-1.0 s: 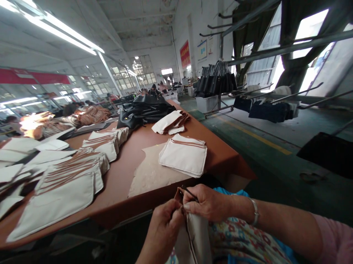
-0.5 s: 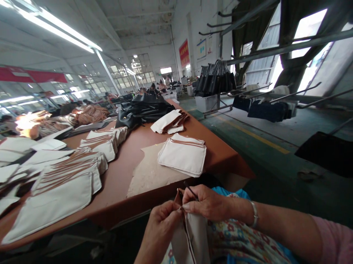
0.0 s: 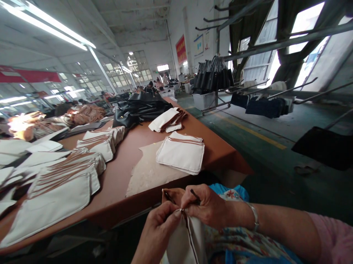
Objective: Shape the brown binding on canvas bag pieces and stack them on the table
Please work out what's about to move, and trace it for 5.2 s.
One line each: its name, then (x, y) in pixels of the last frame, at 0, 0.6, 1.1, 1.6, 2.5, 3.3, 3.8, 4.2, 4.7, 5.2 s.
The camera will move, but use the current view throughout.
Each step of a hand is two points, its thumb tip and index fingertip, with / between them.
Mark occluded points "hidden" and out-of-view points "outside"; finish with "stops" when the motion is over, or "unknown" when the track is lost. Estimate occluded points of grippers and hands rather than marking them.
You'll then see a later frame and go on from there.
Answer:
cream canvas pouch with brown binding: (185, 236) (188, 237) (190, 235) (190, 232) (191, 215) (180, 227) (194, 230) (193, 234) (188, 230) (185, 232)
thin dark metal hand tool: (195, 196) (202, 189) (194, 192) (197, 186) hidden (185, 176) (195, 190) (199, 230) (197, 180) (196, 208)
left hand: (179, 210)/(180, 221) (186, 214)/(181, 228) (183, 211)/(177, 226) (180, 209)/(173, 224) unknown
right hand: (186, 210)/(186, 214) (193, 205)/(190, 205) (189, 214)/(194, 217) (189, 203)/(191, 207) (193, 183)/(192, 177) (181, 201)/(178, 193) (190, 205)/(188, 202) (190, 210)/(192, 210) (191, 196)/(191, 196) (191, 210)/(187, 211)

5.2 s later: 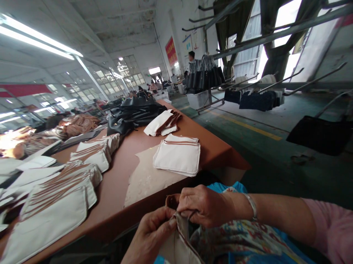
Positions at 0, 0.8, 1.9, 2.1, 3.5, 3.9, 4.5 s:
cream canvas pouch with brown binding: (181, 243) (184, 241) (191, 247) (192, 241) hidden (148, 116) (151, 122)
thin dark metal hand tool: (191, 215) (183, 183) (206, 226) (194, 188) hidden hidden hidden
right hand: (185, 219)/(182, 220) (184, 207)/(185, 206) (193, 223)/(189, 229) (187, 207)/(184, 210) unknown

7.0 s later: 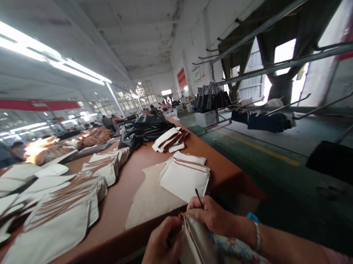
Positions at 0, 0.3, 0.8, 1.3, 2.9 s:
cream canvas pouch with brown binding: (196, 242) (197, 262) (199, 259) (200, 261) outside
thin dark metal hand tool: (199, 199) (200, 204) (199, 202) (200, 202) (196, 209)
left hand: (187, 234)/(185, 236) (187, 233)/(183, 234) (180, 234)/(187, 231) (183, 237)/(187, 232) (187, 236)/(185, 244)
right hand: (189, 217)/(191, 223) (191, 223)/(190, 228) (190, 223)/(188, 228) (192, 223)/(189, 230) (190, 234)/(191, 235)

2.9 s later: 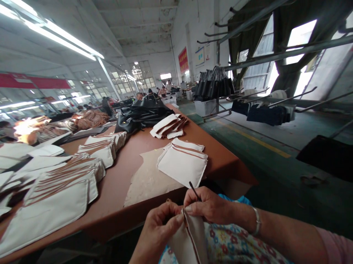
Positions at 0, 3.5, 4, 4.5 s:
cream canvas pouch with brown binding: (189, 239) hidden hidden (190, 228)
thin dark metal hand tool: (195, 191) hidden hidden (195, 183)

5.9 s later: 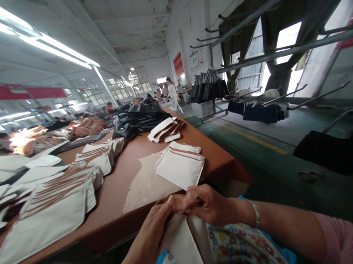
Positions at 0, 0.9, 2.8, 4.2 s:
cream canvas pouch with brown binding: (185, 238) (192, 237) (160, 126) (160, 126)
cream canvas pouch with brown binding: (180, 168) (180, 168) (180, 172) (154, 205)
thin dark metal hand tool: (200, 199) (193, 193) hidden (179, 156)
left hand: (179, 201)/(183, 212) (187, 212)/(180, 228) (181, 194)/(181, 180) (138, 191)/(139, 196)
right hand: (187, 212)/(188, 216) (187, 215)/(194, 216) (193, 167)/(194, 166) (171, 175)/(165, 170)

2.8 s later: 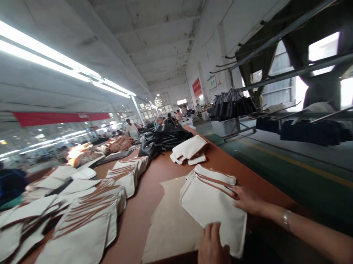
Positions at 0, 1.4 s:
cream canvas pouch with brown binding: (214, 209) outside
left hand: (222, 249)/(219, 225) (182, 256)/(180, 260)
right hand: (234, 205)/(234, 204) (215, 223)/(204, 211)

